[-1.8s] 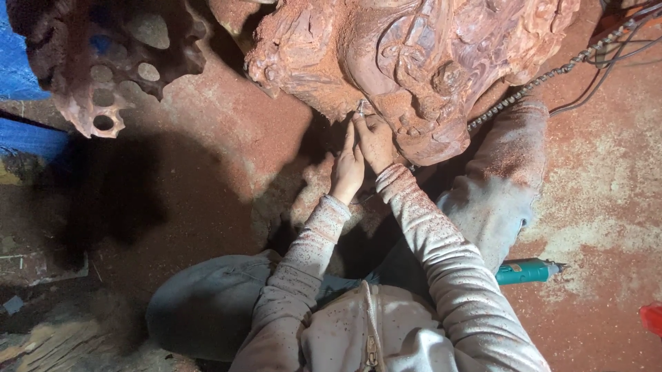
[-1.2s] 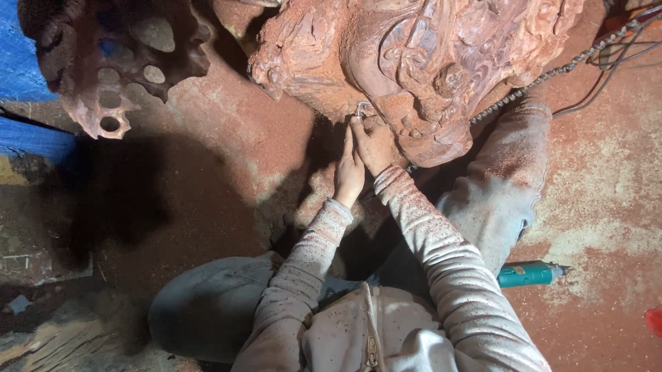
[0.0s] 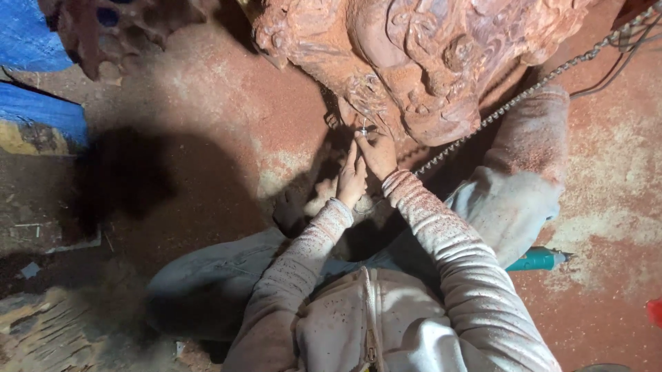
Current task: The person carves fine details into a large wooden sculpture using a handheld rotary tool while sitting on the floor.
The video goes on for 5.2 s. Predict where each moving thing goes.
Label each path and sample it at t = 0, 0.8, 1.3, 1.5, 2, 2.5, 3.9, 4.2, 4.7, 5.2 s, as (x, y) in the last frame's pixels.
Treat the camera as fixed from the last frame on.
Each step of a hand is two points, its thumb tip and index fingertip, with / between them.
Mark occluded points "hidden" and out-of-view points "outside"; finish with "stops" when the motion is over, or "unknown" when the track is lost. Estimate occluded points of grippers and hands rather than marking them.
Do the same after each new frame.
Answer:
handheld rotary carving tool: (363, 137) (370, 123) (367, 123) (369, 121) (365, 121) (368, 119) (364, 122) (365, 116) (364, 121) (366, 122)
left hand: (360, 159)/(354, 142) (378, 155)/(370, 143) (382, 152)/(373, 141) (382, 150)/(373, 138) (377, 151)/(369, 140) (380, 150)/(373, 140) (377, 150)/(372, 140) (377, 148)/(369, 136) (375, 151)/(369, 140) (381, 153)/(375, 142)
right hand: (357, 132)/(359, 144) (359, 122)/(369, 129) (354, 122)/(367, 130) (355, 120)/(367, 131) (353, 121)/(365, 130) (356, 119)/(368, 126) (353, 122)/(366, 128) (354, 116)/(366, 125) (353, 121)/(368, 129) (355, 123)/(368, 130)

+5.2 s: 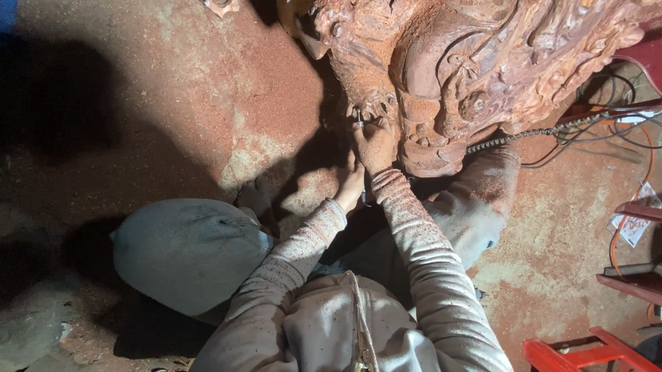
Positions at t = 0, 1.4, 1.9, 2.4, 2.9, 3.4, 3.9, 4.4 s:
handheld rotary carving tool: (360, 127) (370, 125) (352, 143) (345, 136) (346, 136) (347, 137) (350, 138) (360, 128)
left hand: (363, 160)/(357, 148) (365, 160)/(358, 143) (358, 149)/(349, 139) (356, 142)/(344, 132) (355, 144)/(346, 133) (355, 145)/(345, 133) (353, 151)/(346, 137) (356, 166)/(349, 152)
right hand: (354, 124)/(361, 135) (367, 122)/(367, 133) (357, 127)/(358, 136) (355, 120)/(348, 132) (357, 118)/(349, 132) (359, 119)/(351, 133) (353, 124)/(352, 133) (357, 128)/(364, 135)

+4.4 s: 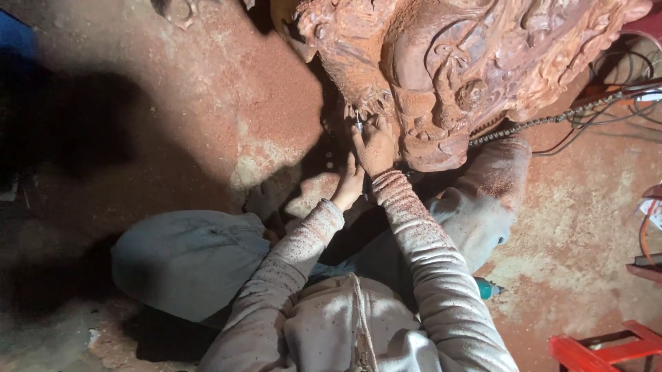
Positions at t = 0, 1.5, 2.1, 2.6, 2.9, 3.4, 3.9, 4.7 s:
handheld rotary carving tool: (359, 128) (359, 129) (356, 127) (365, 125) (367, 125) (369, 134) (369, 139) (362, 139)
left hand: (360, 166)/(353, 152) (364, 165)/(356, 156) (361, 165)/(352, 153) (364, 162)/(357, 148) (365, 163)/(358, 148) (369, 171)/(366, 161) stops
right hand: (354, 129)/(362, 135) (352, 132)/(361, 136) (350, 129)/(358, 135) (358, 124)/(363, 133) (361, 125)/(365, 134) (363, 133)/(371, 140) (365, 138)/(372, 144) (356, 139)/(365, 145)

